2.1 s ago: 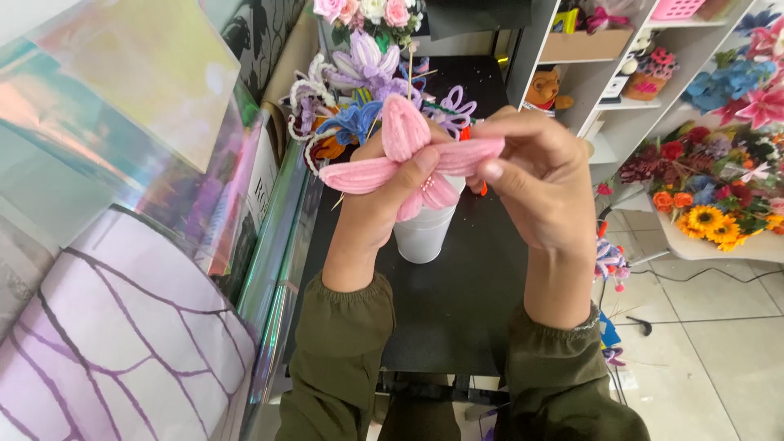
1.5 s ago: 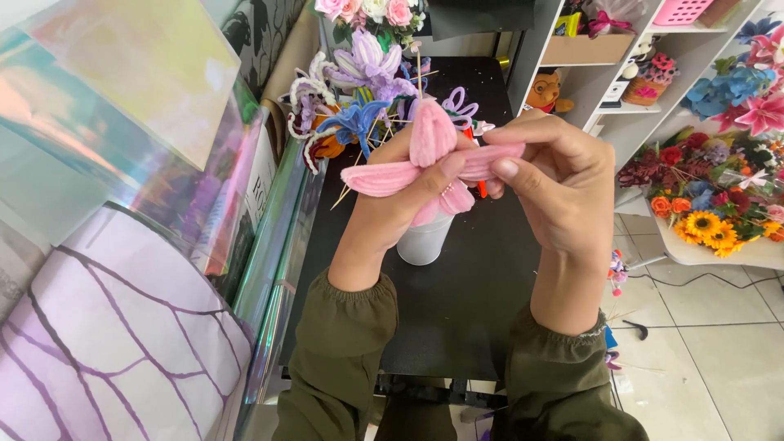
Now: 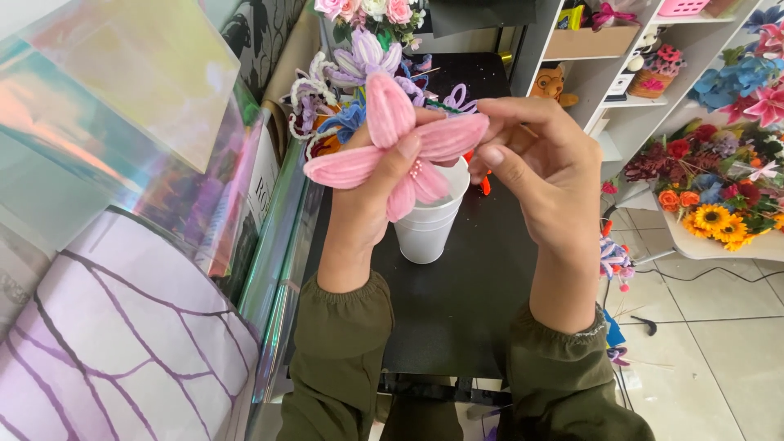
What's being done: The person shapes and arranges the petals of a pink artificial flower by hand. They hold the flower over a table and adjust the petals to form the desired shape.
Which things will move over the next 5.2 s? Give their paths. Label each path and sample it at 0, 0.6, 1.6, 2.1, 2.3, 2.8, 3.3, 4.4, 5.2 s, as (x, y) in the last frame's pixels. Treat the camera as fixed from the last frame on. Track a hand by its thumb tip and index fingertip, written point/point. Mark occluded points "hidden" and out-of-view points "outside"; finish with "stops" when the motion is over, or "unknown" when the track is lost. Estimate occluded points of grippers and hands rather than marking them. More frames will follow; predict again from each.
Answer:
pink pipe-cleaner flower on a stick: (402, 149) (410, 159) (418, 156) (423, 157) (427, 153) (421, 149) (424, 151) (435, 152) (471, 159)
left hand: (415, 138)/(438, 118) (419, 147)/(448, 133) (428, 153)/(425, 111) (434, 156)/(442, 131) (436, 149)/(445, 115) (431, 144)/(441, 121) (435, 147)/(447, 128) (437, 151)/(450, 116) (383, 198)/(466, 106)
right hand: (485, 146)/(484, 111) (499, 139)/(481, 129) (524, 147)/(492, 152) (522, 148)/(504, 150) (528, 142)/(502, 141) (519, 141)/(502, 148) (515, 140)/(506, 161) (521, 131)/(511, 142) (509, 129)/(508, 128)

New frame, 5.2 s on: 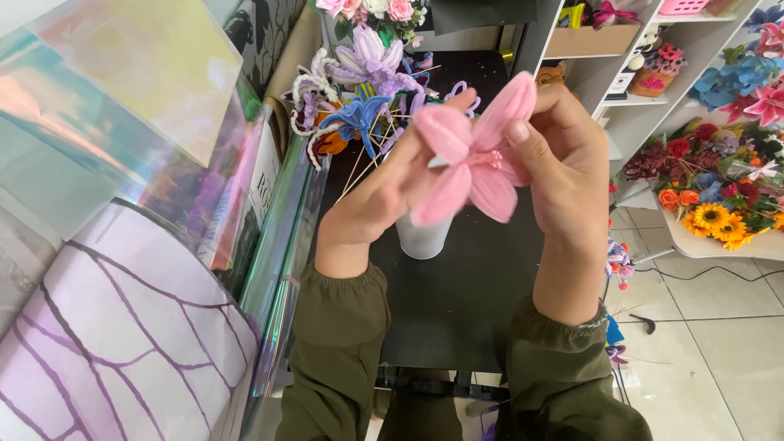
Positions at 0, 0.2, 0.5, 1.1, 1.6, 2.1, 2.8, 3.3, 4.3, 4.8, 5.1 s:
pink pipe-cleaner flower on a stick: (474, 153) (448, 139) (428, 134) (429, 144) (424, 140) (448, 173) (467, 175) (458, 182) (460, 195) stops
left hand: (387, 190)/(469, 101) (358, 137)/(441, 86) (343, 165)/(418, 89) (304, 139)/(418, 75) (353, 157)/(389, 108) (388, 125)/(453, 140) (464, 184)/(477, 158) (459, 171)/(457, 168) (453, 178)/(448, 181) (452, 195)/(440, 200) (458, 198)/(441, 201)
right hand: (512, 123)/(510, 123) (525, 111)/(511, 97) (509, 124)/(509, 101) (511, 125)/(521, 95) (497, 135)/(493, 121) (512, 137)/(500, 121) (469, 162)/(467, 157) (488, 161)/(473, 151) (469, 178)/(471, 176) (466, 193)/(460, 179) (465, 189)/(464, 185)

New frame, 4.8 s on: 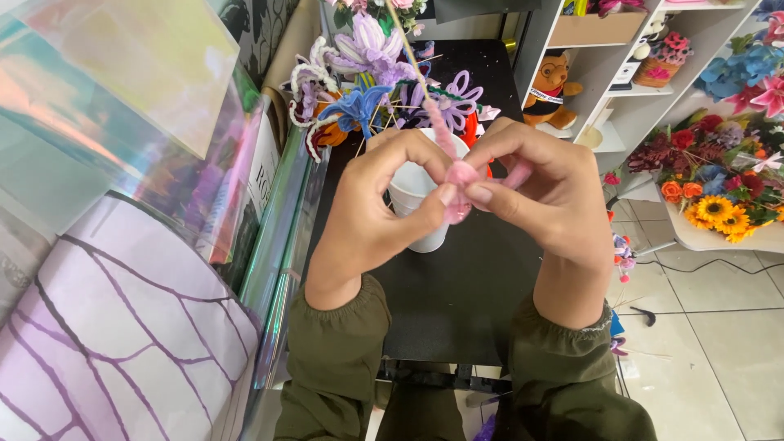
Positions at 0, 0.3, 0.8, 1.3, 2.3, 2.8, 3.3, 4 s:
left hand: (455, 186)/(443, 191) (462, 189)/(444, 192) (463, 188)/(449, 198) (468, 181)/(460, 175) (472, 187)/(474, 173) (474, 186)/(469, 182) (468, 179)/(461, 173) (461, 169)/(455, 160)
right hand: (470, 183)/(464, 170) (469, 180)/(468, 176) (473, 177)/(475, 180) (484, 166)/(474, 158) (483, 164)/(487, 160) (500, 161)/(490, 159) (473, 172)/(471, 158) (468, 152)/(461, 147)

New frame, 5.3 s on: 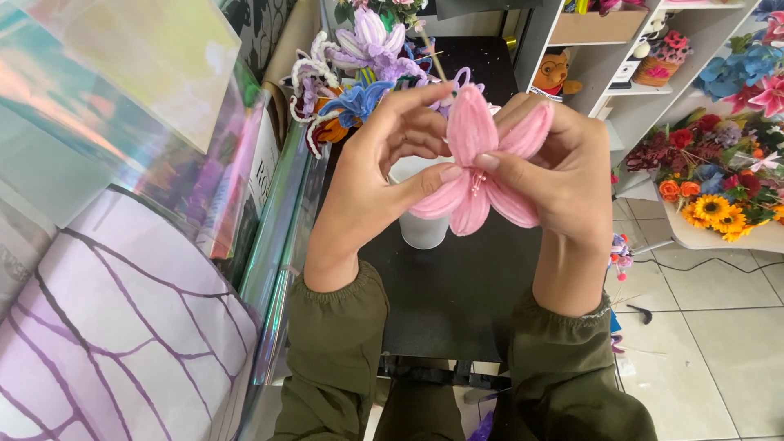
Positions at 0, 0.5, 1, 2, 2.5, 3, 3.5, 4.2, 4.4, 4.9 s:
pink pipe-cleaner flower on a stick: (479, 168) (502, 199) (499, 336) (535, 360) (511, 260) (505, 233) (505, 235) (500, 239) (503, 235) (508, 239)
left hand: (460, 167)/(448, 94) (485, 200)/(470, 202) (487, 341)/(472, 302) (499, 376)/(490, 325) (518, 276)/(504, 247) (497, 251)/(493, 242) (502, 241)/(505, 236) (497, 252)/(497, 250) (501, 249)/(499, 248) (504, 252)/(503, 249)
right hand: (478, 153)/(489, 147) (520, 206)/(529, 170) (544, 394)/(531, 347) (566, 366)/(567, 355) (510, 276)/(529, 258) (519, 249)/(530, 240) (509, 244)/(512, 245) (521, 245)/(512, 257) (518, 257)/(514, 247) (515, 259)/(513, 252)

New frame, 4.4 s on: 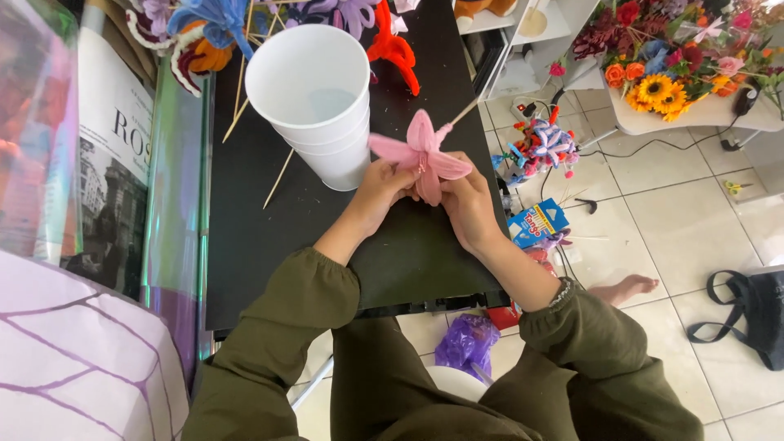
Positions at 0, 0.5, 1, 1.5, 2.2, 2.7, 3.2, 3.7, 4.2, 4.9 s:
pink pipe-cleaner flower on a stick: (423, 157) (429, 161) (428, 165) (431, 160) (433, 160) (434, 169) (426, 169) (428, 167) (432, 162) (423, 159)
left hand: (423, 173)/(421, 172) (427, 176)/(427, 172) (427, 168)/(422, 172) (430, 179)/(430, 168) (430, 174)/(428, 167) (434, 178)/(430, 173) (426, 175)/(424, 171) (433, 191)/(427, 171) stops
right hand: (440, 181)/(435, 169) (437, 183)/(434, 175) (436, 175)/(436, 178) (437, 178)/(435, 180) (432, 176)/(428, 179) (440, 180)/(437, 183) (431, 187)/(431, 189) (426, 201)/(429, 193) (431, 197)/(435, 192) (433, 201)/(433, 196)

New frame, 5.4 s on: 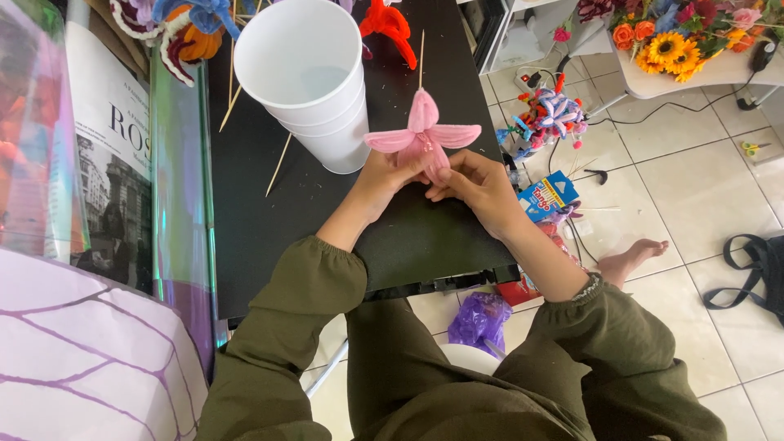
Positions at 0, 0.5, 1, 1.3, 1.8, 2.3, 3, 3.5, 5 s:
left hand: (433, 153)/(431, 148) (426, 150)/(426, 136) (433, 142)/(429, 140) (430, 139)/(430, 119) (434, 163)/(413, 120) (444, 165)/(436, 131) (440, 168)/(438, 128) (439, 165)/(436, 129) (399, 137)/(428, 111)
right hand: (440, 171)/(436, 173) (434, 182)/(435, 184) (430, 181)/(430, 194) (430, 181)/(431, 193) (451, 159)/(455, 146) (459, 155)/(459, 135) (455, 158)/(447, 148) (454, 160)/(451, 158) (489, 162)/(459, 147)

